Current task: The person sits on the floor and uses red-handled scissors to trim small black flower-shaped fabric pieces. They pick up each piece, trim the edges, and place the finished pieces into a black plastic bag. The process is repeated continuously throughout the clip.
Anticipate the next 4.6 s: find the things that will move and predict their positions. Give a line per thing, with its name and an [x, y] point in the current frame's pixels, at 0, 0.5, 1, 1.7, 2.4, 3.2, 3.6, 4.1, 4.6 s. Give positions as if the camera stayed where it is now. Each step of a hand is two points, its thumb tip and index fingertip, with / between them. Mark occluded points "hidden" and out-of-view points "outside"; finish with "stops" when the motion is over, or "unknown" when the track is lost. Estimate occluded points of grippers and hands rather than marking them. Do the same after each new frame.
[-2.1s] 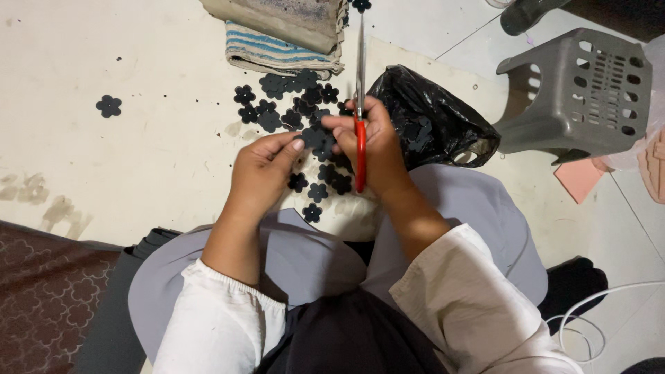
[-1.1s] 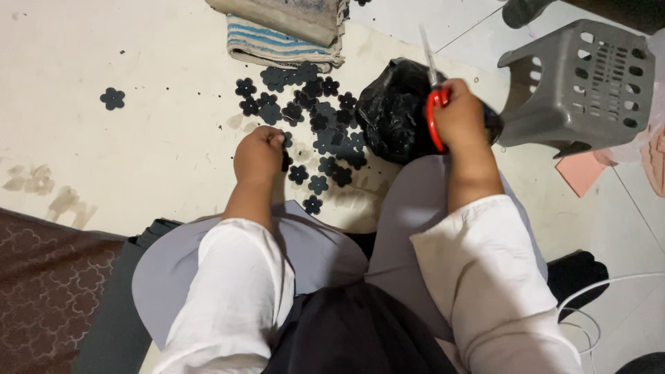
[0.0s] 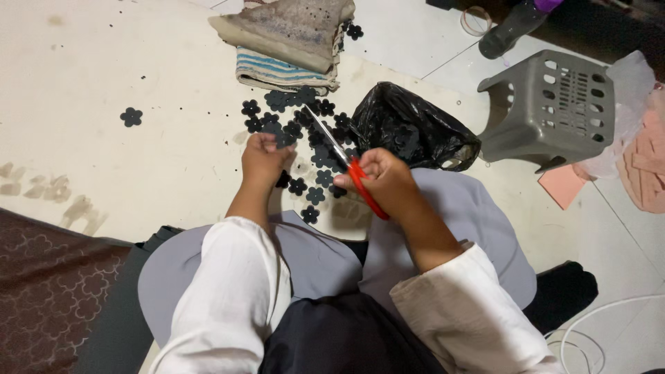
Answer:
red-handled scissors: [349, 164] [322, 175] [355, 132] [354, 131] [360, 128] [349, 133] [359, 129] [356, 130] [362, 129]
black fabric flower: [285, 142] [291, 154] [319, 149] [325, 145] [326, 144] [323, 142] [327, 150] [326, 145] [337, 141]
left hand: [297, 143]/[279, 134] [288, 144]/[290, 145] [309, 142]/[318, 147] [321, 149]/[315, 146] [320, 151]/[321, 146] [316, 145]/[316, 148] [317, 150]/[322, 152] [312, 144]/[316, 140] [293, 149]/[301, 129]
right hand: [338, 177]/[357, 167] [321, 184]/[322, 184] [335, 150]/[346, 139] [335, 149]/[347, 145] [340, 146]/[352, 137] [328, 150]/[343, 141] [338, 145]/[348, 138] [332, 149]/[345, 139] [346, 140]/[361, 126]

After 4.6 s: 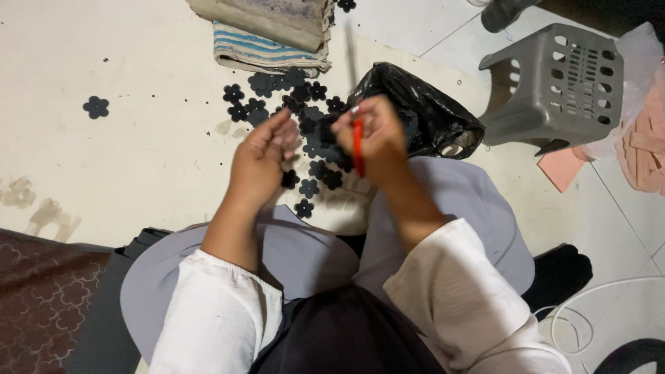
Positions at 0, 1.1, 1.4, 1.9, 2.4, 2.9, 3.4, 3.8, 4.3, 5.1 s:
red-handled scissors: [355, 114] [480, 76] [501, 80] [450, 78] [502, 38] [497, 61] [439, 73] [436, 91] [326, 118] [329, 119]
black plastic bag: [421, 114] [404, 111] [404, 111] [395, 120] [407, 95] [401, 91] [402, 92] [410, 91] stops
black fabric flower: [290, 179] [290, 179] [290, 179] [290, 179] [290, 179] [290, 179] [290, 179] [293, 163] [298, 144] [300, 138]
left hand: [282, 139]/[289, 116] [280, 168]/[281, 159] [314, 155]/[305, 145] [367, 135]/[362, 138] [361, 127]/[363, 116] [349, 120]/[337, 98] [271, 155]/[281, 151] [291, 172]/[290, 162] [296, 127]/[307, 133] [292, 132]/[292, 131]
right hand: [339, 127]/[354, 111] [455, 65]/[477, 62] [467, 71]/[503, 72] [439, 78]/[459, 79] [476, 33]/[503, 26] [473, 50]/[501, 47] [415, 79]/[439, 70] [402, 106]/[410, 96] [303, 134]/[317, 122] [307, 136]/[321, 121]

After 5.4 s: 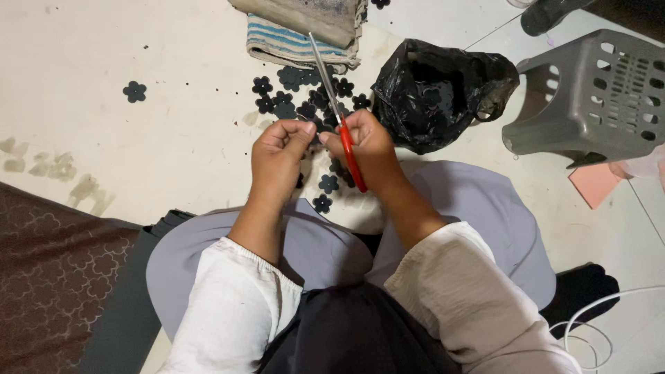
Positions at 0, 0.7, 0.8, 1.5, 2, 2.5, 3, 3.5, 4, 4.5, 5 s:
red-handled scissors: [342, 123] [350, 114] [346, 115] [354, 110] [346, 116] [346, 121] [354, 113] [353, 115] [354, 116] [350, 118] [355, 113]
black fabric flower: [316, 132] [311, 130] [311, 140] [315, 137] [311, 130] [311, 134] [328, 138] [323, 140] [327, 141] [324, 148] [325, 142]
left hand: [310, 127]/[311, 128] [320, 126]/[326, 130] [301, 110]/[319, 133] [302, 141]/[309, 132] [314, 134]/[308, 127] [283, 114]/[301, 132] [317, 150]/[326, 142] [316, 144]/[322, 138] [321, 139]/[320, 141] [317, 137]/[319, 146] [306, 142]/[320, 140]
right hand: [323, 136]/[341, 127] [329, 135]/[342, 122] [325, 139]/[338, 125] [330, 131]/[342, 122] [327, 138]/[340, 122] [324, 136]/[338, 119] [331, 128]/[350, 111] [328, 130]/[346, 115] stops

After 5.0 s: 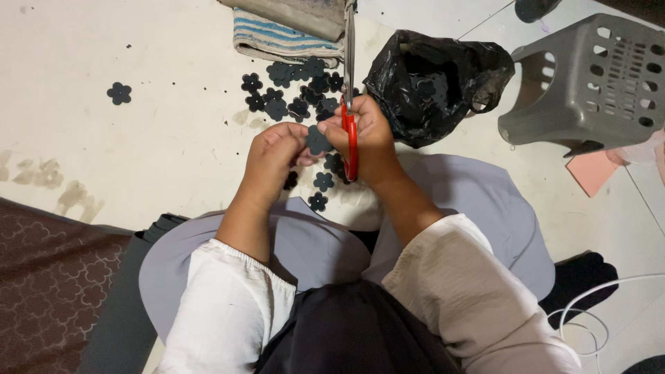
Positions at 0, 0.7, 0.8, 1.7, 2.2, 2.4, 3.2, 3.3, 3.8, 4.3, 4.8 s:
red-handled scissors: [348, 108] [357, 100] [359, 99] [335, 112] [456, 58] [477, 58] [354, 103] [352, 108] [350, 106] [352, 102] [345, 106]
black fabric flower: [290, 180] hidden hidden hidden hidden hidden [325, 124] [317, 126] [316, 134] [314, 127] [308, 127]
left hand: [299, 140]/[313, 137] [316, 138]/[315, 134] [312, 137]/[314, 133] [312, 135]/[317, 134] [289, 154]/[284, 151] [292, 160]/[289, 162] [312, 131]/[311, 117] [318, 132]/[314, 122] [309, 125]/[318, 129] [297, 117]/[313, 128] [263, 106]/[274, 116]
right hand: [324, 126]/[339, 110] [332, 119]/[347, 107] [330, 118]/[346, 107] [326, 132]/[341, 110] [437, 71]/[458, 61] [448, 59]/[471, 57] [332, 129]/[349, 114] [331, 128]/[347, 112] [325, 127]/[341, 116] stops

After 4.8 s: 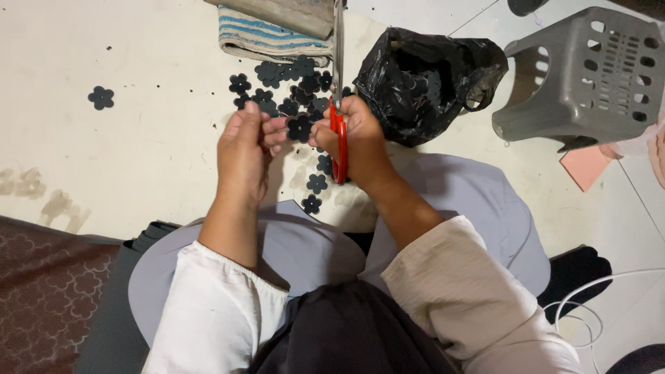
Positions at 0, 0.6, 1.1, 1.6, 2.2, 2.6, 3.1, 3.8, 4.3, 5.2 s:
red-handled scissors: [337, 106] [346, 98] [337, 107] [332, 113] [333, 111] [334, 107] [350, 103] [433, 60] [354, 104] [345, 103]
black fabric flower: [299, 129] [302, 131] [298, 124] [299, 136] [297, 129] [298, 128] [320, 114] hidden hidden hidden
black fabric flower: hidden hidden hidden hidden hidden hidden [321, 142] [316, 138] [309, 118] [315, 124]
left hand: [252, 108]/[264, 118] [293, 137]/[299, 126] [300, 130]/[296, 128] [292, 119]/[299, 127] [298, 127]/[297, 131] [294, 125]/[295, 134] [284, 124]/[295, 113] [324, 143]/[310, 130] [302, 126]/[294, 119] [305, 120]/[307, 122]
right hand: [319, 130]/[328, 115] [317, 121]/[329, 116] [313, 135]/[325, 108] [308, 141]/[320, 117] [313, 138]/[322, 113] [317, 136]/[325, 110] [329, 117]/[343, 102] [401, 59]/[427, 60] [333, 118]/[353, 100] [320, 133]/[338, 115]

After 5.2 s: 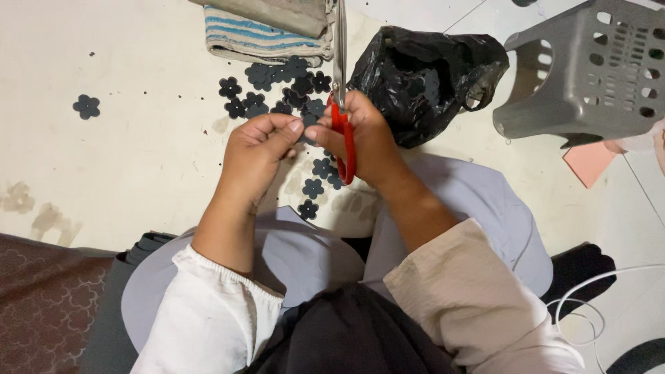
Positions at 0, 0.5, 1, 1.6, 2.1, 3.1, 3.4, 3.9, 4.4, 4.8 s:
red-handled scissors: [340, 105] [354, 91] [335, 106] [328, 108] [343, 103] [428, 61] [327, 113] [336, 110] [335, 105] [344, 96]
black fabric flower: [309, 129] [315, 116] [301, 124] [301, 125] [306, 123] hidden hidden hidden hidden hidden
black fabric flower: [322, 167] [322, 167] [322, 167] [322, 167] [322, 167] [322, 156] [322, 154] [305, 124] [305, 134] [313, 136]
left hand: [298, 124]/[301, 126] [303, 133]/[301, 117] [273, 104]/[291, 121] [292, 116]/[290, 122] [302, 123]/[304, 119] [323, 166]/[318, 151] [323, 161]/[322, 157] [309, 128]/[304, 115] [294, 111]/[303, 126] [306, 136]/[308, 129]
right hand: [315, 136]/[333, 117] [324, 118]/[334, 107] [314, 135]/[322, 111] [310, 139]/[319, 113] [317, 128]/[333, 106] [397, 59]/[428, 55] [317, 130]/[337, 112] [313, 126]/[331, 103] [316, 133]/[328, 112] [320, 124]/[338, 111]

